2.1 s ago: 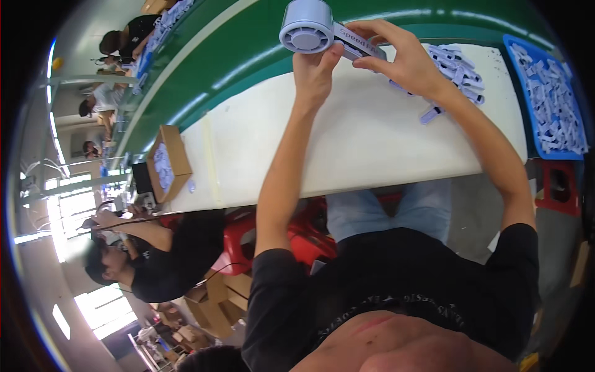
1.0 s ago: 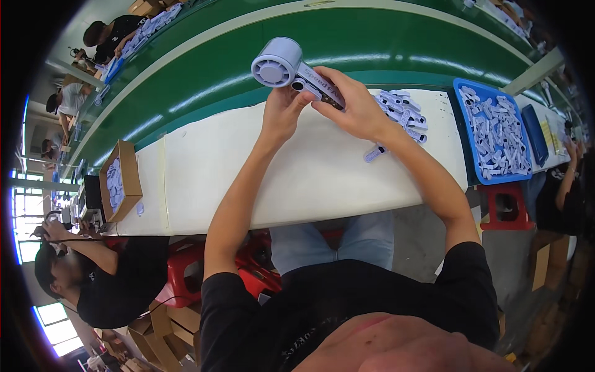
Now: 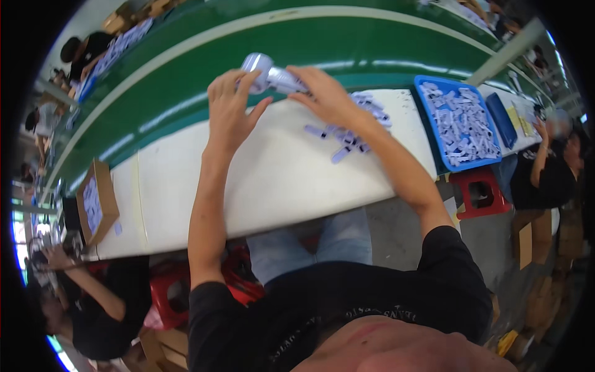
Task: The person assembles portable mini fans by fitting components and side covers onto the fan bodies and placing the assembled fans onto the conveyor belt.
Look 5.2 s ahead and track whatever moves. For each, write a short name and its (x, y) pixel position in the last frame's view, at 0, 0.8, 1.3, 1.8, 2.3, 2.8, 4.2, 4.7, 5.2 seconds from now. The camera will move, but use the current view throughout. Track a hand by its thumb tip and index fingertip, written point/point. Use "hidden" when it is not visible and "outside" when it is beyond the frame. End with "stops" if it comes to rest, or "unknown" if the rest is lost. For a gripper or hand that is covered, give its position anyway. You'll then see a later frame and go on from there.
lavender handheld mini fan: (274, 77) (296, 96) (321, 83) (322, 24) (348, 15) (379, 47) stops
left hand: (268, 96)/(260, 73) (284, 109)/(284, 89) (295, 111)/(291, 90) (279, 65)/(275, 57) (281, 67)/(286, 66) (278, 90)/(283, 91) (272, 109)/(273, 107) stops
right hand: (291, 97)/(289, 70) (300, 111)/(289, 86) (305, 107)/(300, 86) (324, 46)/(330, 31) (343, 40)/(356, 26) (310, 28)/(313, 14) (570, 250)/(561, 204) unknown

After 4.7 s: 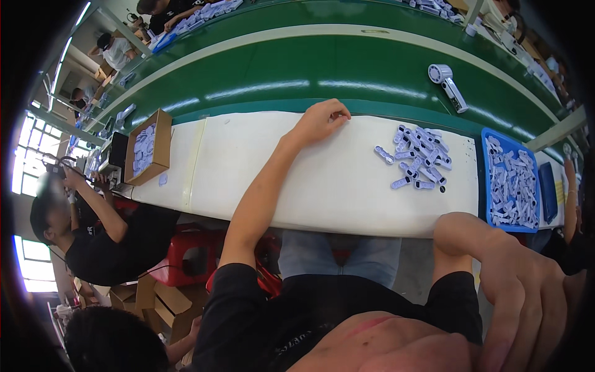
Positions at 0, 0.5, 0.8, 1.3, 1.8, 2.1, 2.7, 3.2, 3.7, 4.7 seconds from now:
left hand: (345, 119)/(346, 118) (343, 119)/(344, 119) (346, 121)/(346, 120) (335, 120)/(336, 119) (339, 119)/(340, 118) (339, 118)/(340, 117) (396, 210)/(423, 165) outside/(445, 298) outside/(436, 333) outside

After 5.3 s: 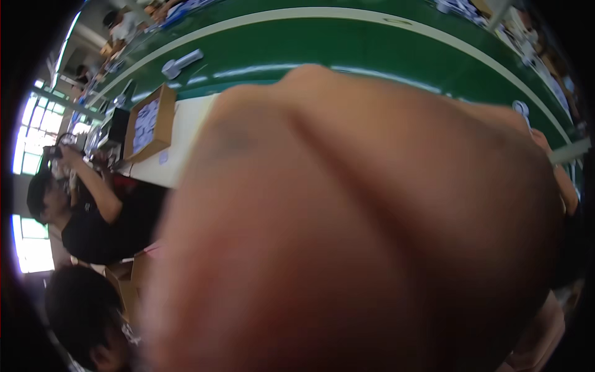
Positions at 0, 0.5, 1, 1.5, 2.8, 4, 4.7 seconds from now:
lavender handheld mini fan: (181, 63) (181, 63) (181, 63) (181, 63) (181, 63) (181, 63) (238, 47)
left hand: outside outside outside outside outside/(462, 357) outside (243, 30)/(225, 18)

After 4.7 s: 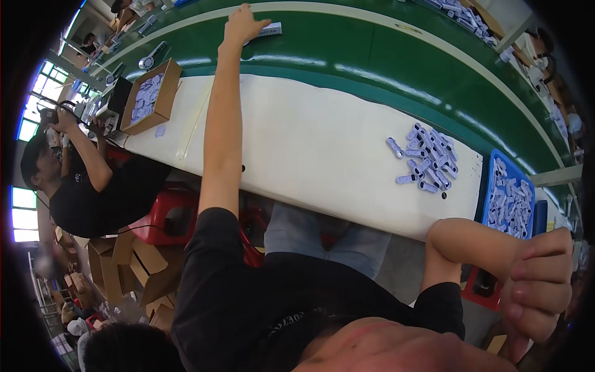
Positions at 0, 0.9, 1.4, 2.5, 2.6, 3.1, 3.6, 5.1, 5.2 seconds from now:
lavender handheld mini fan: (260, 31) (326, 63) (373, 107) (386, 113) (386, 113) (385, 112) (383, 112) (374, 92) (375, 91)
small lavender side cover: hidden hidden (401, 109) (398, 101) (399, 101) (398, 101) (398, 104) (379, 107) (380, 107)
left hand: (268, 16)/(252, 1) (303, 29)/(330, 32) (365, 70)/(389, 83) (377, 90)/(388, 89) (378, 91)/(389, 89) unknown
right hand: (510, 351)/(518, 305) (402, 128)/(406, 126) (401, 117)/(403, 105) (396, 111)/(400, 104) (396, 111)/(400, 104) (395, 113)/(399, 103) (393, 117)/(398, 110) (379, 119)/(384, 100) (379, 120)/(382, 101)

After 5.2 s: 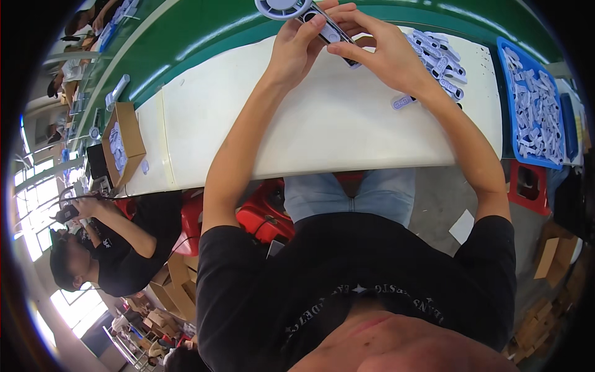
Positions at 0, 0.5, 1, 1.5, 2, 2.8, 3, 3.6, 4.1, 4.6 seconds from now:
lavender handheld mini fan: (310, 16) (316, 24) (309, 14) (327, 40) (330, 38) (331, 38) (329, 38) (326, 37) stops
small lavender side cover: (327, 31) (328, 33) (322, 20) (331, 47) (332, 46) (333, 45) (333, 45) (332, 44) (328, 45) (330, 41)
left hand: (322, 18)/(334, 3) (314, 14)/(330, 8) (316, 32)/(307, 33) (338, 52)/(331, 19) (328, 45)/(325, 24) (330, 45)/(324, 21) (328, 48)/(325, 24) (324, 49)/(317, 26) (318, 52)/(323, 22) (323, 42)/(324, 20)
right hand: (331, 46)/(326, 22) (335, 47)/(325, 26) (345, 35)/(343, 6) (350, 52)/(339, 25) (349, 51)/(338, 26) (349, 50)/(341, 26) (348, 49)/(341, 26) (342, 50)/(336, 25) (345, 48)/(334, 23) (348, 45)/(334, 19)

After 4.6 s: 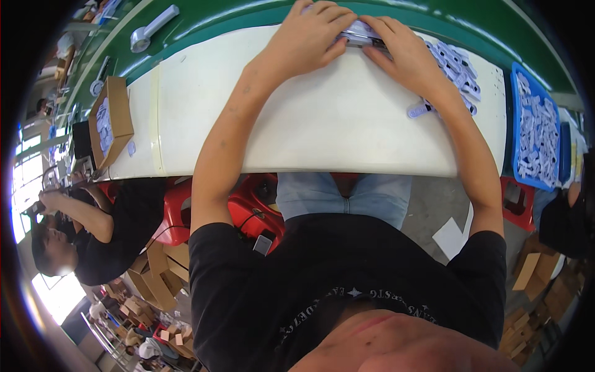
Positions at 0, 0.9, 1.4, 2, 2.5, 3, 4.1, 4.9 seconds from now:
lavender handheld mini fan: (353, 32) (473, 13) stops
lavender handheld mini fan: (152, 28) (172, 19) (178, 15) outside (385, 5) (368, 10) (385, 5) (397, 1)
small lavender side cover: hidden hidden (423, 44) (408, 6) (398, 2) (396, 7) (383, 14) (366, 11)
left hand: (349, 39)/(355, 17) (163, 12)/(168, 20) (180, 2)/(185, 14) outside outside/(377, 7) outside/(380, 4) (394, 14)/(377, 13) (342, 29)/(334, 29)
right hand: (373, 47)/(364, 18) (407, 33)/(413, 27) (418, 55)/(424, 38) (407, 17)/outside (397, 13)/outside (394, 18)/(399, 2) (387, 29)/(389, 19) (367, 34)/outside

